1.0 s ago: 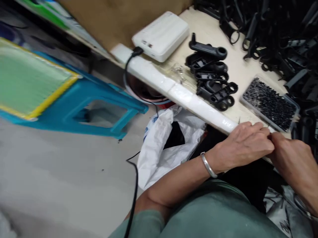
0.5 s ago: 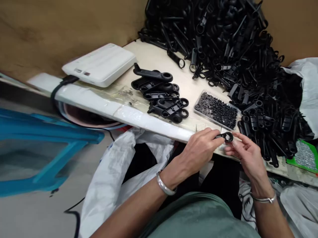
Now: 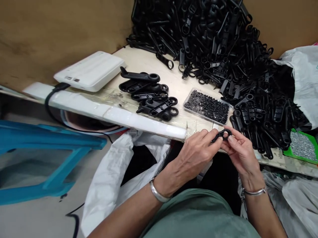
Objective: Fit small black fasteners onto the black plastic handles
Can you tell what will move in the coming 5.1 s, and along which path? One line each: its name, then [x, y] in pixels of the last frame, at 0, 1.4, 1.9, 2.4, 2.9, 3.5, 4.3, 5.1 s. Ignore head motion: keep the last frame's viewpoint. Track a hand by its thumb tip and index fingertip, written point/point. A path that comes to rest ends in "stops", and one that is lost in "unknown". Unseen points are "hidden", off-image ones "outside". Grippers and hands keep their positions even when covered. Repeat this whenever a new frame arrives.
black plastic handle: [221, 136] [267, 95] hidden hidden hidden hidden hidden hidden
black plastic handle: hidden hidden hidden [162, 107] [188, 116] [193, 118] [217, 134] [214, 130]
black plastic handle: hidden hidden hidden [161, 113] [186, 125] [188, 124] stops
black plastic handle: hidden hidden hidden hidden [189, 121] [186, 114] [188, 111] [188, 111]
black plastic handle: [164, 106] [164, 106] [164, 106] [167, 102] [177, 99] stops
bunch of black plastic handles: [141, 83] [141, 83] [141, 83] [141, 83] [141, 83] [141, 83] [159, 92] [149, 91]
left hand: [218, 145]/[222, 139] [158, 103]/[161, 104] [167, 111]/[167, 112] [158, 110]/[166, 104] [181, 124]/[189, 119] [184, 124]/[190, 119] [165, 86]/[161, 88] [198, 128]/[207, 122]
right hand: [228, 138]/[227, 128] [265, 101]/[262, 99] [193, 117]/[188, 104] [206, 120]/[199, 111] [211, 115]/[204, 110] [195, 119]/[186, 113] [223, 140]/[219, 132] [227, 136]/[222, 129]

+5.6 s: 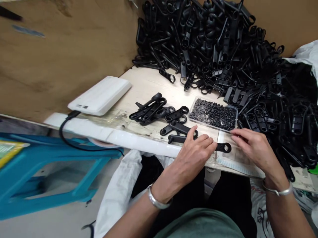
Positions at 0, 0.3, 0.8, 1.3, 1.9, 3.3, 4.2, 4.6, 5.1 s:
small black fastener: hidden hidden [220, 116] [223, 122] [222, 126] [222, 133] [224, 139] [222, 141] [223, 142]
left hand: [213, 149]/[215, 150] [200, 127]/[200, 132] [198, 109]/[200, 115] [205, 112]/[208, 115] [218, 123]/[213, 117] [221, 134]/[212, 130] [225, 140]/[216, 136] [224, 143]/[215, 139] [225, 146]/[218, 144]
right hand: [233, 136]/[228, 135] [219, 118]/[217, 120] [222, 117]/[219, 120] [222, 123]/[222, 122] [222, 126]/[224, 123] [225, 135]/[225, 131] [225, 142]/[228, 138] [222, 143]/[226, 139] [226, 144]/[222, 143]

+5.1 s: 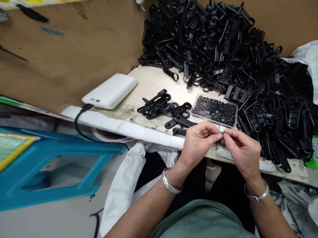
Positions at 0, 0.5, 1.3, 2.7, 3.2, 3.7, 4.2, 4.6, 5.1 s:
small black fastener: [223, 133] [225, 133] [226, 141] [225, 141] hidden hidden hidden hidden hidden
left hand: [224, 136]/[218, 134] [225, 135]/[222, 134] [213, 143]/[214, 145] [211, 142]/[215, 145] [210, 140]/[215, 148] [214, 144]/[215, 146] [214, 144]/[215, 148] [193, 115]/[196, 121] [197, 109]/[198, 116]
right hand: [225, 135]/[222, 134] [228, 135]/[225, 135] [229, 142]/[226, 145] [226, 141]/[226, 150] [228, 143]/[223, 146] [226, 141]/[224, 147] [226, 140]/[225, 147] [222, 119]/[217, 122] [216, 116]/[215, 120]

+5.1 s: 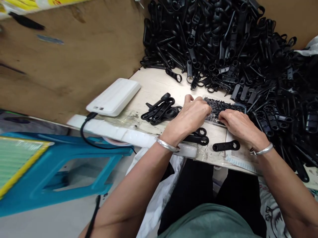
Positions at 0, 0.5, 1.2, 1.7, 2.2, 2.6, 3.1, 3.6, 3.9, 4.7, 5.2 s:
small black fastener: [219, 117] [230, 120] [240, 125] [236, 130] [240, 131] [244, 143] [240, 146] [238, 148] [238, 148] [247, 146] [238, 149]
left hand: [203, 113]/[204, 120] [207, 114]/[208, 120] [203, 103]/[209, 107] [202, 107]/[205, 113] [224, 116]/[225, 113] [241, 148]/[234, 140] [246, 155]/[239, 147] [244, 156]/[237, 149] [242, 156]/[238, 151] [227, 151]/[232, 144] [224, 154]/[228, 155]
right hand: [223, 119]/[222, 124] [231, 123]/[230, 120] [240, 125]/[237, 125] [236, 130]/[234, 130] [242, 132]/[238, 130] [246, 147]/[246, 143] [242, 150]/[243, 145] [239, 149]/[237, 149] [240, 150]/[236, 152] [248, 148]/[246, 149] [242, 153]/[238, 154]

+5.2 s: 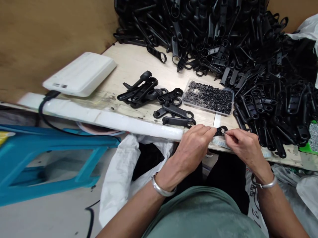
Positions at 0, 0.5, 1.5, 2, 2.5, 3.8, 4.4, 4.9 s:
black plastic handle: [218, 132] [217, 132] [216, 131] [217, 131] [216, 131] [225, 134] [223, 136] [220, 135]
left hand: [211, 136]/[215, 138] [209, 137]/[214, 139] [212, 140]/[216, 141] [209, 135]/[214, 140] [212, 137]/[220, 136] [219, 142]/[227, 130] [218, 145]/[226, 135] [216, 146]/[224, 147]
right hand: [229, 135]/[224, 137] [224, 135]/[222, 141] [224, 132]/[226, 141] [226, 136]/[221, 139] [225, 135]/[224, 140] [226, 136]/[229, 126] [230, 134]/[226, 129] [228, 133]/[226, 132]

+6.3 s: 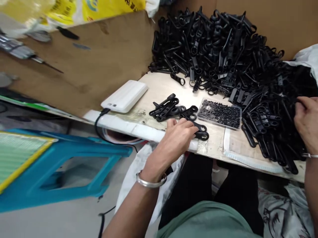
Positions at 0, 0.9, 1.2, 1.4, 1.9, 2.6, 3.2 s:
black plastic handle: [199, 135] [218, 142] stops
left hand: [195, 133]/[198, 135] [211, 143]/[215, 146] [212, 141]/[215, 144] [214, 141]/[217, 142] [215, 143]/[221, 141] [205, 112]/[206, 118] [217, 115]/[215, 121]
right hand: [301, 103]/[296, 99] [229, 144]/[226, 138] [229, 141]/[226, 137] [231, 140]/[227, 138] [237, 138]/[232, 136] [234, 122]/[234, 125] [234, 122]/[234, 126]

